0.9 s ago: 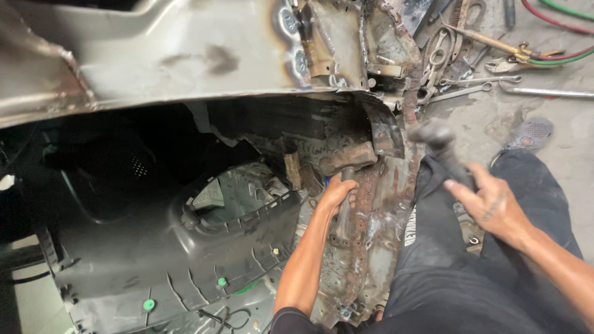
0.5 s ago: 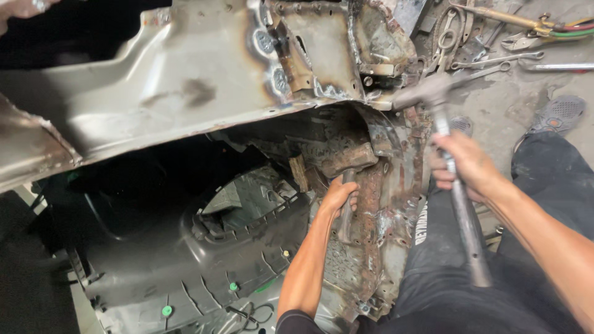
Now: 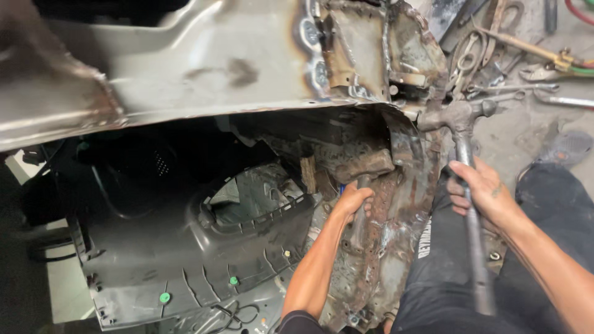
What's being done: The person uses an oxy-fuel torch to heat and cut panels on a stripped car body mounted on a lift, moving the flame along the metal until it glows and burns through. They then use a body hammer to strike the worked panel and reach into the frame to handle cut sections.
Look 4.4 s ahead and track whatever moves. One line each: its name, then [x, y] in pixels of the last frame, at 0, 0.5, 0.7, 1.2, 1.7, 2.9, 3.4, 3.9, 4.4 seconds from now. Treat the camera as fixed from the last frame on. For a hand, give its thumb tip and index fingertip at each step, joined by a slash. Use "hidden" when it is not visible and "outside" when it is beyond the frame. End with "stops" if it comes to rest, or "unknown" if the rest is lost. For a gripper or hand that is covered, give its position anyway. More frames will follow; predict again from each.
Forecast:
long metal-handled ball-peen hammer: [469, 181] [531, 203] [539, 219] outside [588, 192] [569, 194] [568, 216] [481, 111] [438, 107]
short rusty sledgehammer: [364, 181] [368, 179] [365, 180] [363, 180] [375, 178] [396, 171] [385, 170] [359, 151] [361, 161]
left hand: [372, 192]/[371, 188] [382, 185]/[382, 184] [380, 184]/[380, 182] [378, 183]/[377, 182] [396, 175]/[393, 173] [417, 165]/[405, 150] [404, 168]/[392, 153] [380, 157]/[364, 142] [388, 184]/[372, 172]
right hand: [454, 168]/[455, 170] [507, 222]/[519, 212] [537, 249]/[545, 224] [583, 245]/outside [558, 231]/[569, 207] [521, 242]/[541, 220] [480, 234]/[494, 200] [397, 143]/[395, 123] [420, 169]/[405, 154]

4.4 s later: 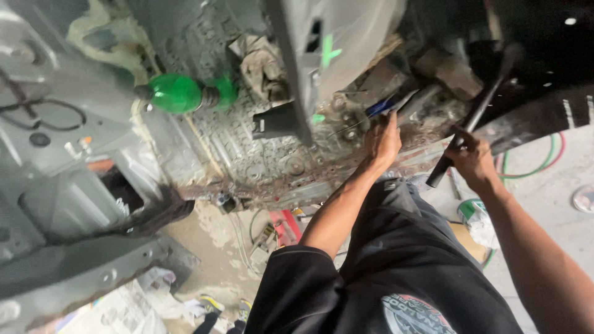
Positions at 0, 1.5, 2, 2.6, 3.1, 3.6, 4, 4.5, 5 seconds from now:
long metal-handled ball-peen hammer: [476, 113] [449, 82] [449, 82] [468, 88] [473, 88] [375, 158] [344, 150] [337, 147] [337, 147]
short rusty sledgehammer: [422, 95] [415, 82] stops
left hand: [396, 129]/[396, 107] [394, 252]/[393, 253] [365, 190]/[364, 187] [439, 139]/[435, 120] [441, 134]/[443, 123] [338, 194]/[345, 178] [311, 176]/[309, 164] [226, 133]/[215, 137] [163, 78]/[140, 77]
right hand: [453, 149]/[453, 127] [513, 216]/[503, 201] [501, 237]/[497, 218] [491, 237]/[491, 220] [484, 249]/[487, 235] [489, 217]/[489, 201] [487, 221]/[489, 207] [475, 201]/[482, 186] [478, 203]/[480, 186]

